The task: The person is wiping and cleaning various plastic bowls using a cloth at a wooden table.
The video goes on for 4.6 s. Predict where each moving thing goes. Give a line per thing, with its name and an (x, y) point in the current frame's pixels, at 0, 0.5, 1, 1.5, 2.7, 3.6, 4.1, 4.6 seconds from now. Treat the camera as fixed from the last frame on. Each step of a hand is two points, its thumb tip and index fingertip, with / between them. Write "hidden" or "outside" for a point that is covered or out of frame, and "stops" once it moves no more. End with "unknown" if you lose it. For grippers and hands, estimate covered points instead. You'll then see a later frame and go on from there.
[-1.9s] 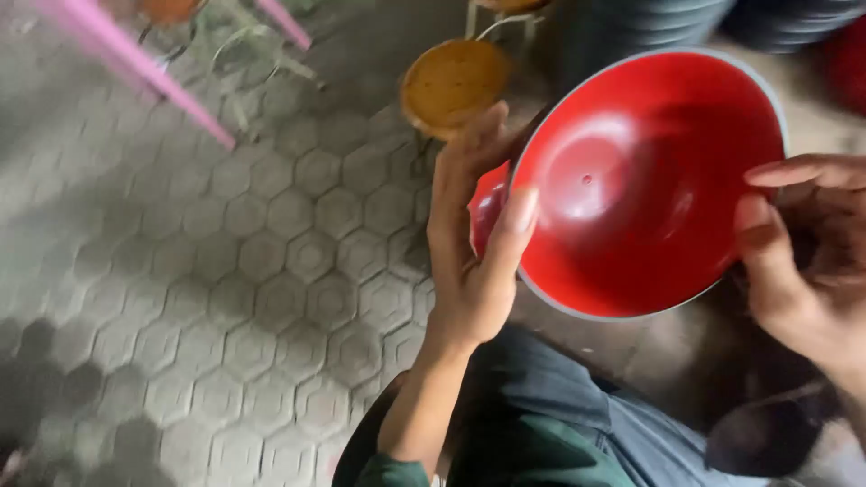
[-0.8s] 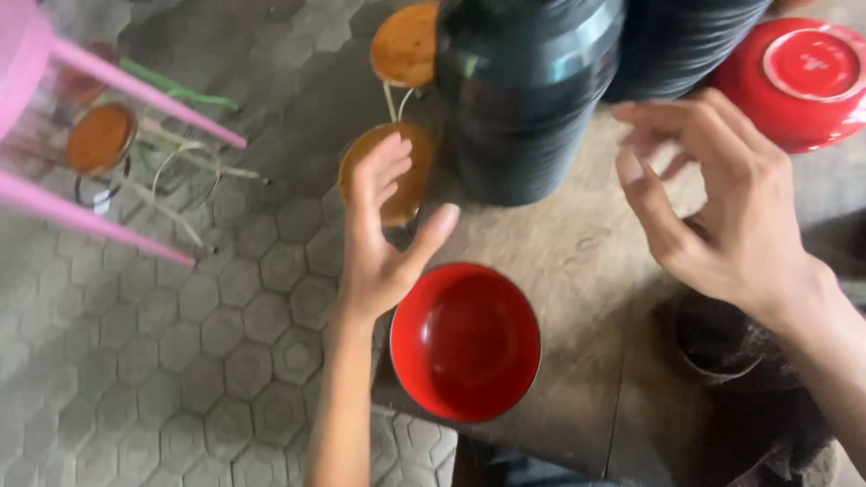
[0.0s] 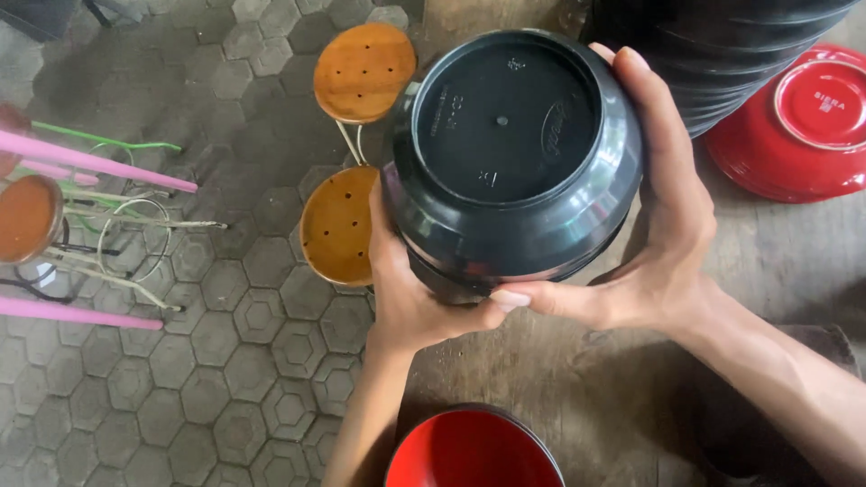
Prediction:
black bowl with red interior: (511, 152) (569, 150) outside outside (834, 407) (788, 386) outside outside
brown cloth: (769, 406) (769, 406) (769, 406) (769, 406) (763, 349) (723, 374) (754, 395) (761, 418)
left hand: (512, 293)/(407, 156) (510, 309)/(382, 160) outside/(170, 432) outside/(800, 438) (811, 379)/(805, 348) (761, 365)/(749, 315) outside outside
right hand: (510, 295)/(641, 60) (545, 318)/(654, 108) unknown

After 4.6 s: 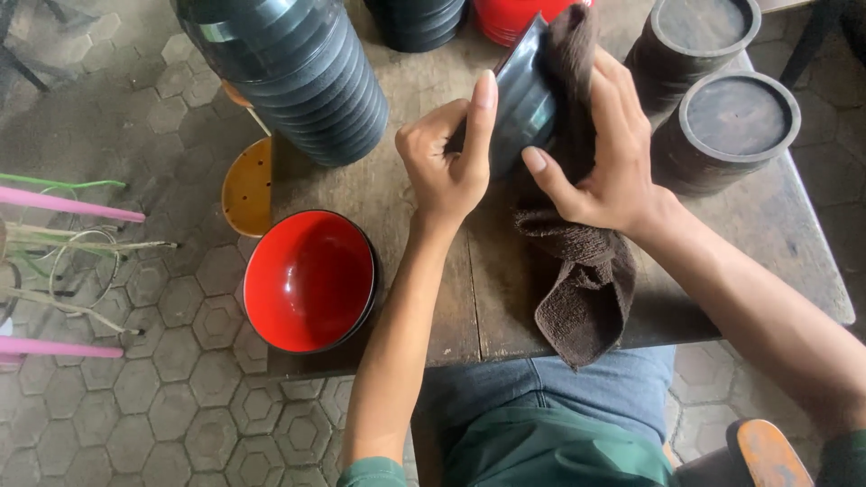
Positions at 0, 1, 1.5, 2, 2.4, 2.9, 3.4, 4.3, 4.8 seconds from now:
black bowl with red interior: (521, 97) (525, 147) (527, 139) (538, 150) (515, 127) (512, 107) (519, 134) (532, 136) (515, 144)
brown cloth: (579, 230) (581, 229) (577, 225) (583, 229) (575, 222) (578, 227) (576, 223) (577, 228) (577, 248)
left hand: (490, 89)/(480, 153) (502, 98)/(478, 163) (501, 85)/(481, 169) (507, 96)/(485, 137) (460, 73)/(475, 145) (445, 75)/(475, 144) (469, 73)/(484, 154) (489, 74)/(481, 169) unknown
right hand: (531, 152)/(569, 56) (531, 180)/(527, 122) (546, 156)/(549, 100) (573, 127)/(593, 88) (578, 105)/(578, 69) (550, 108)/(546, 49) (558, 101)/(552, 41) (576, 117)/(567, 48) (580, 97)/(561, 100)

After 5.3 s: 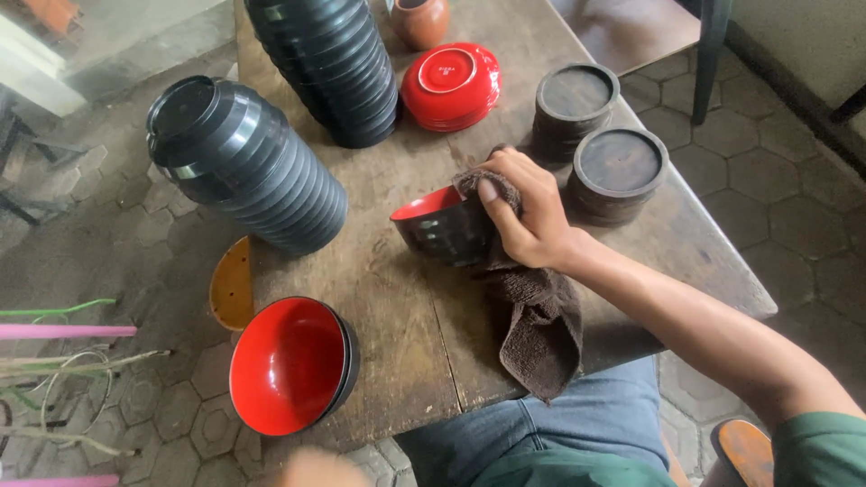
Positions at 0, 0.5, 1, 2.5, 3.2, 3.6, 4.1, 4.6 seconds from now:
black bowl with red interior: (444, 225) (449, 202) (424, 215) (460, 208) (431, 220) (427, 212) (426, 193) (460, 203)
brown cloth: (533, 292) (520, 290) (510, 291) (513, 280) (511, 293) (512, 292) (516, 285) (521, 277)
left hand: (418, 451)/(422, 484) (391, 167)/(419, 231) (375, 184)/(411, 236) (406, 175)/(420, 235) (390, 172)/(413, 218) (386, 176)/(413, 219) (363, 184)/(405, 223) (388, 172)/(419, 220)
right hand: (485, 182)/(471, 181) (480, 173)/(476, 146) (435, 232)/(421, 194) (502, 152)/(481, 137) (442, 223)/(419, 193) (440, 222)/(419, 189) (467, 179)/(449, 141) (510, 141)/(485, 132)

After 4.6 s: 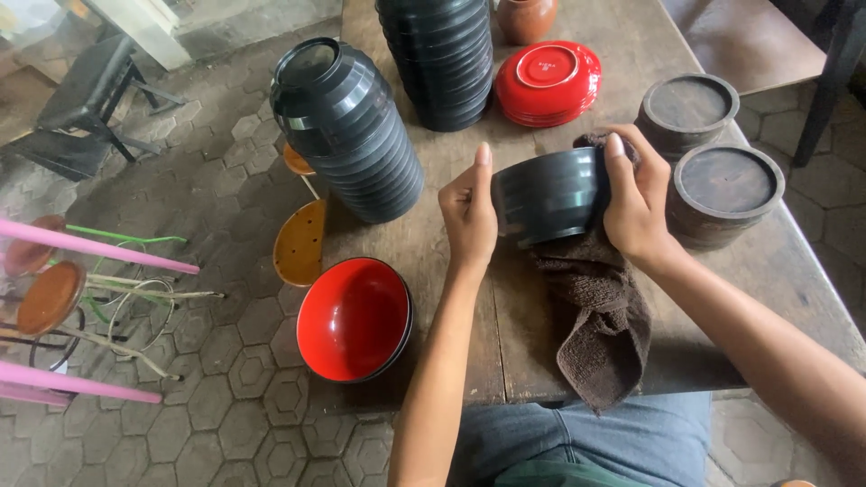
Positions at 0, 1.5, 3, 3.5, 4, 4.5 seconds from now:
black bowl with red interior: (548, 196) (518, 173) (522, 191) (511, 178) (512, 191) (526, 192)
left hand: (485, 153)/(503, 206) (443, 163)/(480, 210) (471, 160)/(494, 212) (447, 165)/(480, 210) (466, 163)/(491, 212) (460, 162)/(488, 209)
right hand: (614, 141)/(587, 130) (569, 170)/(551, 124) (552, 180)/(543, 136) (543, 185)/(536, 145) (529, 207)/(519, 171) (572, 173)/(559, 128)

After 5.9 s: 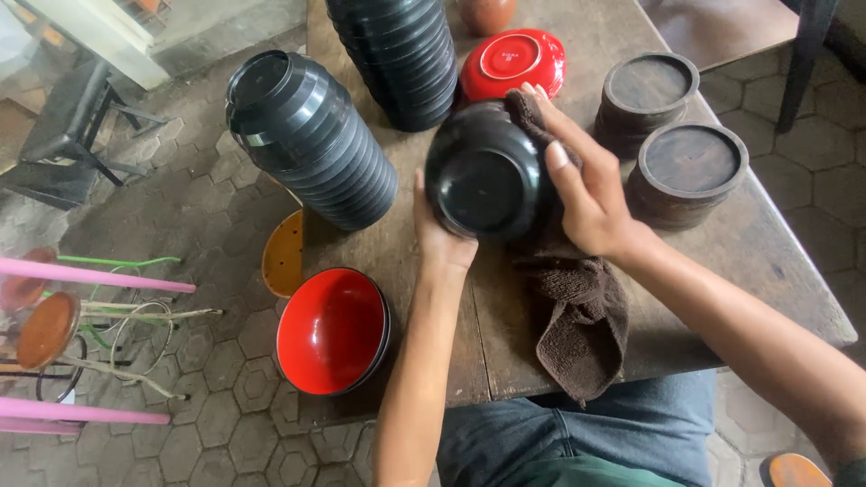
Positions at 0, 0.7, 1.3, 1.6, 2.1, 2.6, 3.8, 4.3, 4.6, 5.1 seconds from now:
black bowl with red interior: (487, 173) (466, 143) (450, 162) (446, 166) (439, 165) (441, 156) (439, 170) stops
brown cloth: (575, 277) (564, 279) (558, 281) (558, 283) (558, 290) (555, 290) (553, 285) (552, 291) (553, 281) (556, 281)
left hand: (417, 169)/(455, 151) (391, 161)/(427, 133) (382, 173)/(416, 147) (369, 164)/(413, 147) (383, 170)/(429, 146) (400, 154)/(453, 134) (384, 172)/(416, 165) (379, 170)/(428, 156) (360, 168)/(429, 174) (361, 171)/(422, 158)
right hand: (553, 149)/(535, 95) (529, 164)/(524, 103) (483, 220)/(481, 162) (486, 215)/(476, 161) (469, 238)/(452, 188) (469, 238)/(451, 191) (476, 233)/(453, 193) (504, 210)/(487, 166) (515, 179)/(501, 145) (521, 177)/(505, 148)

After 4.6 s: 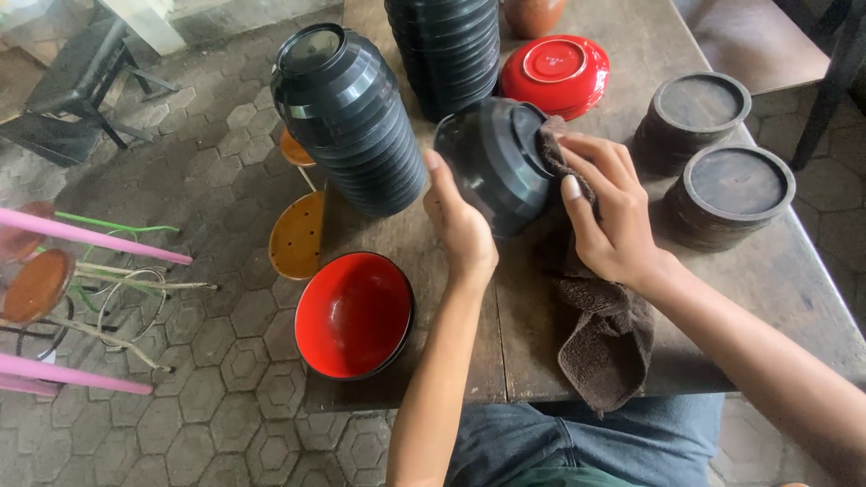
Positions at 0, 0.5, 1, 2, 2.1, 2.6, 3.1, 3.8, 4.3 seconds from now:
black bowl with red interior: (494, 164) (494, 163) (538, 176) (543, 178) (524, 171) (516, 165) (497, 173) (560, 147) (479, 135)
brown cloth: (595, 287) (598, 287) (600, 289) (603, 281) (601, 285) (601, 295) (602, 291) (602, 302) (599, 260)
left hand: (416, 150)/(482, 165) (415, 154)/(475, 148) (485, 154)/(512, 209) (486, 137)/(528, 156) (438, 145)/(487, 147) (473, 173)/(518, 208) (536, 196)/(522, 223) (470, 128)/(484, 103) (413, 146)/(425, 117)
right hand: (569, 180)/(557, 145) (575, 178)/(560, 148) (595, 158)/(575, 119) (615, 142)/(593, 121) (602, 151)/(583, 126) (561, 203)/(552, 160) (520, 241)/(555, 139) (608, 151)/(601, 125) (626, 128)/(609, 114)

